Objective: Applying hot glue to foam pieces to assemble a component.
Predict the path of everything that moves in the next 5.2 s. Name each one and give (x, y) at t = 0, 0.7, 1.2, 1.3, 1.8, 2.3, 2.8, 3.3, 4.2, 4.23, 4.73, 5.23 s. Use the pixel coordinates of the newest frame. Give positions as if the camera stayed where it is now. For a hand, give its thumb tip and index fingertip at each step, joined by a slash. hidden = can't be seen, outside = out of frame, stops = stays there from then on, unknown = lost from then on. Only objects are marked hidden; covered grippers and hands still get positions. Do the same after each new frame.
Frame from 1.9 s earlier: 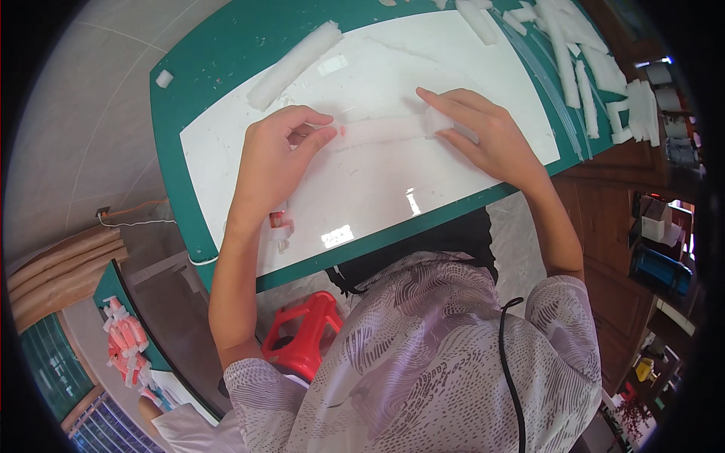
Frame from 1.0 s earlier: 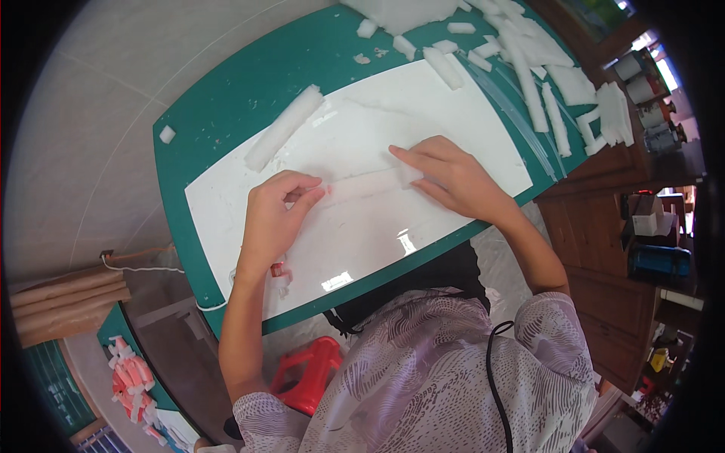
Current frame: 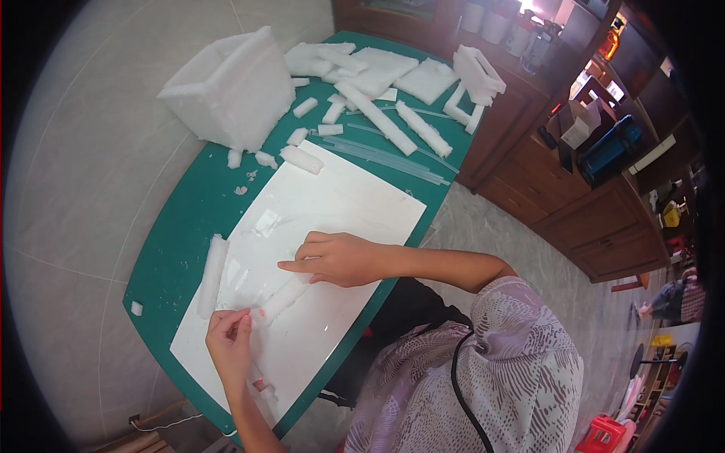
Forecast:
thick white foam strip: (212, 275) (212, 275) (212, 275) (212, 275) (212, 275) (212, 275) (212, 275) (213, 271) (274, 284) (275, 284) (268, 289) (273, 284)
left hand: (247, 319)/(247, 312) (247, 319)/(246, 313) (248, 318)/(247, 311) (249, 319)/(248, 312) (251, 311)/(250, 306) (254, 314)/(254, 307) (239, 318)/(241, 306) (211, 284)/(198, 262) (270, 318)/(256, 286) (268, 319)/(255, 286) (244, 333)/(234, 306) (248, 330)/(241, 306)
right hand: (314, 284)/(281, 267) (315, 284)/(284, 266) (317, 280)/(287, 263) (318, 280)/(288, 262) (324, 274)/(288, 258) (325, 275)/(291, 258) (332, 273)/(292, 241) (339, 265)/(304, 230) (321, 270)/(288, 251) (320, 270)/(289, 253) (312, 263)/(289, 246) (315, 259)/(293, 242)

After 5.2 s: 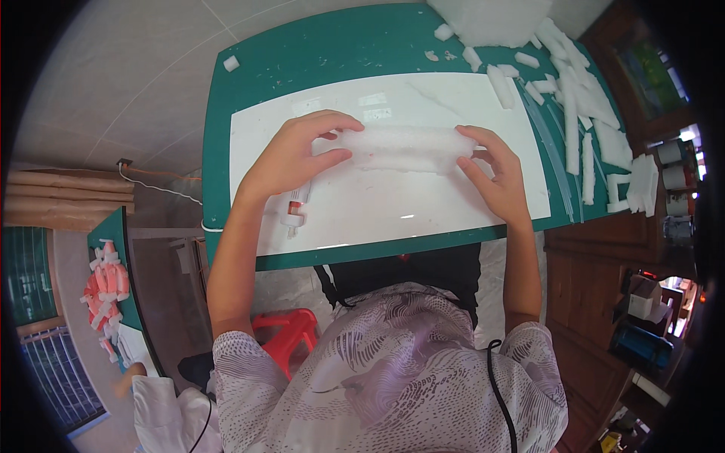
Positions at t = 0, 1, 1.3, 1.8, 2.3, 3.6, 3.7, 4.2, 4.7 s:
thick white foam strip: (407, 142) (495, 111) (497, 124) (496, 123) (490, 124) (484, 120) (481, 117) (474, 125) (473, 126)
white hot glue gun: (296, 204) (296, 204) (298, 186) (291, 177) (293, 170) (361, 181) (382, 170) (377, 159) (376, 165)
left hand: (345, 155)/(362, 130) (267, 212)/(278, 177) (269, 212)/(278, 179) (291, 199)/(291, 188) (296, 195)/(292, 187) (355, 208)/(360, 191) (376, 196)/(377, 186) (367, 186)/(365, 180) (371, 193)/(364, 182)
right hand: (461, 160)/(459, 131) (535, 150)/(531, 138) (531, 154)/(525, 155) (531, 159)/(527, 155) (527, 160)/(522, 154) (516, 160)/(517, 148) (511, 161)/(512, 149) (504, 166)/(508, 152) (502, 167)/(507, 152)

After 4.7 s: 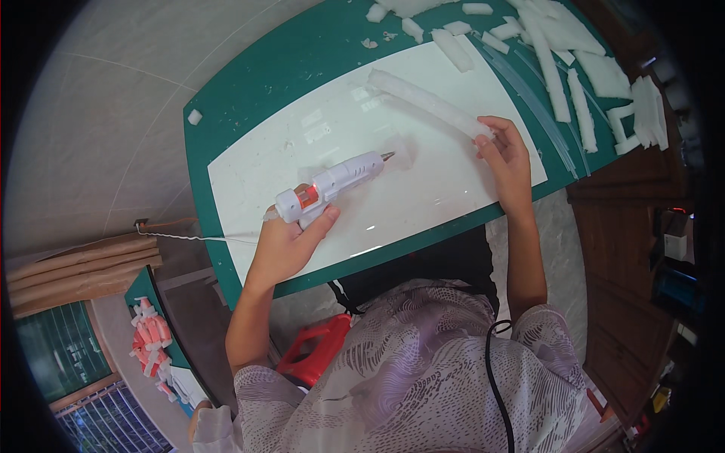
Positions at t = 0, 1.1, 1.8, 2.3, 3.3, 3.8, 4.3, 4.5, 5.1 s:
thick white foam strip: (431, 104) (357, 148) stops
white hot glue gun: (328, 186) (266, 227) (250, 231) stops
left hand: (334, 212)/(329, 202) (256, 260)/(255, 233) (296, 191)/(303, 169) (294, 187)/(301, 170) (309, 186)/(303, 166) (309, 186)/(304, 166) (313, 187)/(309, 170) stops
right hand: (475, 140)/(478, 121) (424, 148)/(412, 120) (424, 149)/(412, 121) (421, 150)/(409, 122) (420, 160)/(403, 126) (422, 158)/(405, 127) (420, 155)/(409, 128) stops

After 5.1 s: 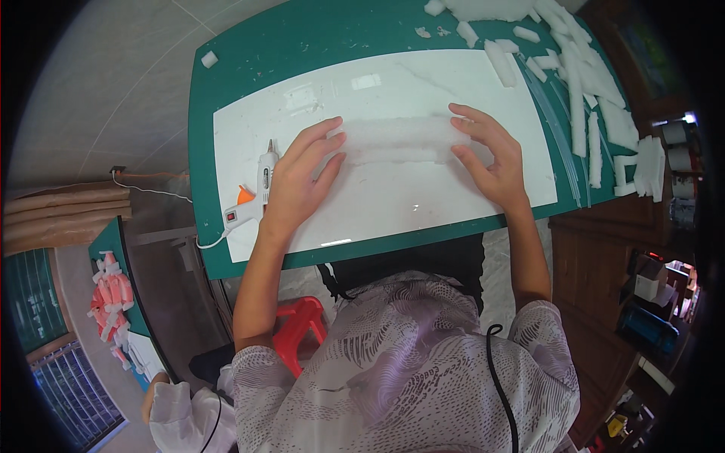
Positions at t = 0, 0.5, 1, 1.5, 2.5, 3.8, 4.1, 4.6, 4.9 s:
U-shaped white foam assembly: (397, 155) (400, 158) (412, 151) (406, 154) (400, 155) (414, 151) (401, 156) (404, 175) (399, 172)
thick white foam strip: (399, 133) (403, 135) (412, 132) (397, 132) (389, 134) (417, 129) (402, 133) (401, 121) (396, 116)
left hand: (341, 157)/(343, 139) (344, 160)/(346, 142) (337, 157)/(341, 141) (318, 157)/(320, 139) (318, 156)/(322, 138) (341, 156)/(343, 137) (344, 158)/(332, 115) (340, 144)/(332, 115) (333, 143)/(327, 110)
right hand: (457, 147)/(455, 126) (459, 149)/(458, 128) (458, 151)/(457, 125) (442, 153)/(438, 132) (438, 154)/(435, 134) (455, 157)/(455, 126) (460, 155)/(464, 106) (463, 142)/(457, 107) (462, 143)/(457, 102)

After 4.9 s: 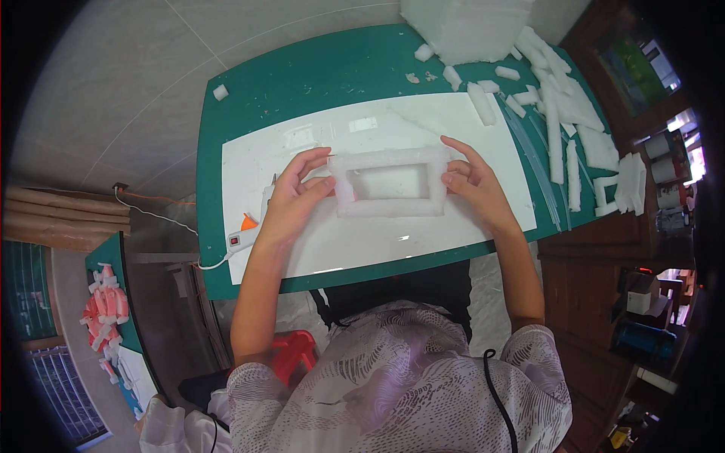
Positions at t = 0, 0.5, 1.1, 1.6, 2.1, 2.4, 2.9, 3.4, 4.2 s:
U-shaped white foam assembly: (390, 207) (488, 154) (644, 170) hidden hidden hidden hidden (602, 146) (602, 146)
thick white foam strip: (387, 157) (515, 118) (660, 173) hidden hidden hidden hidden (615, 148) (615, 148)
long white foam strip: (554, 134) (554, 134) (554, 134) (554, 134) (554, 134) (554, 134) (554, 134) (555, 109) (510, 133)
left hand: (333, 181)/(329, 151) (265, 207)/(252, 181) (305, 216)/(302, 193) (297, 246)/(291, 227) (268, 275)/(260, 267) (277, 271)/(264, 266) (265, 286)/(250, 278) (260, 285)/(245, 276) (256, 282)/(242, 272)
right hand: (447, 181)/(443, 144) (542, 176)/(547, 149) (658, 195)/(660, 201) (586, 216)/(599, 210) (530, 164)/(526, 177) (509, 179)/(509, 179) (494, 189)/(486, 180) (533, 130)/(549, 108) (512, 144)/(524, 108)

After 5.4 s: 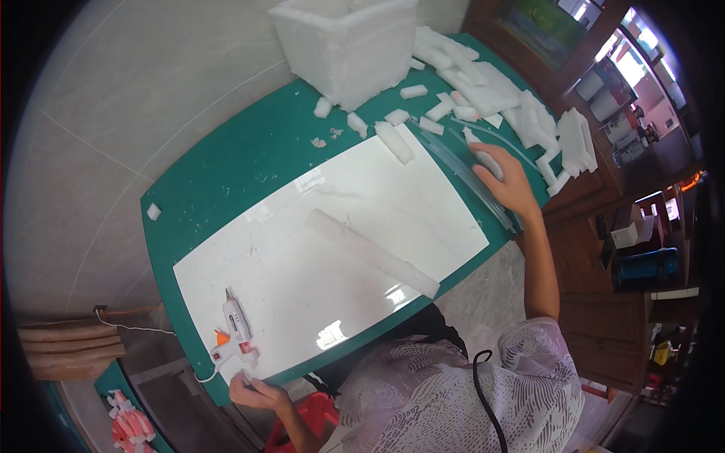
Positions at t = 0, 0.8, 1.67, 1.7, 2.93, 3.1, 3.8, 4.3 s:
short white foam block: (393, 143) (395, 189) (381, 209) (384, 208) (425, 199) (408, 196) (434, 189) (426, 197)
left hand: (251, 379)/(237, 374) (251, 381)/(236, 376) (245, 380)/(232, 375) (244, 380)/(231, 375) (251, 382)/(235, 378) (255, 382)/(239, 380) (267, 374)/(249, 371) (258, 378)/(242, 374)
right hand: (474, 168)/(470, 144) (408, 195)/(397, 172) (390, 214)/(388, 203) (393, 214)/(390, 204) (424, 205)/(425, 199) (420, 199)/(417, 187) (443, 189)/(444, 183) (430, 200)/(431, 193)

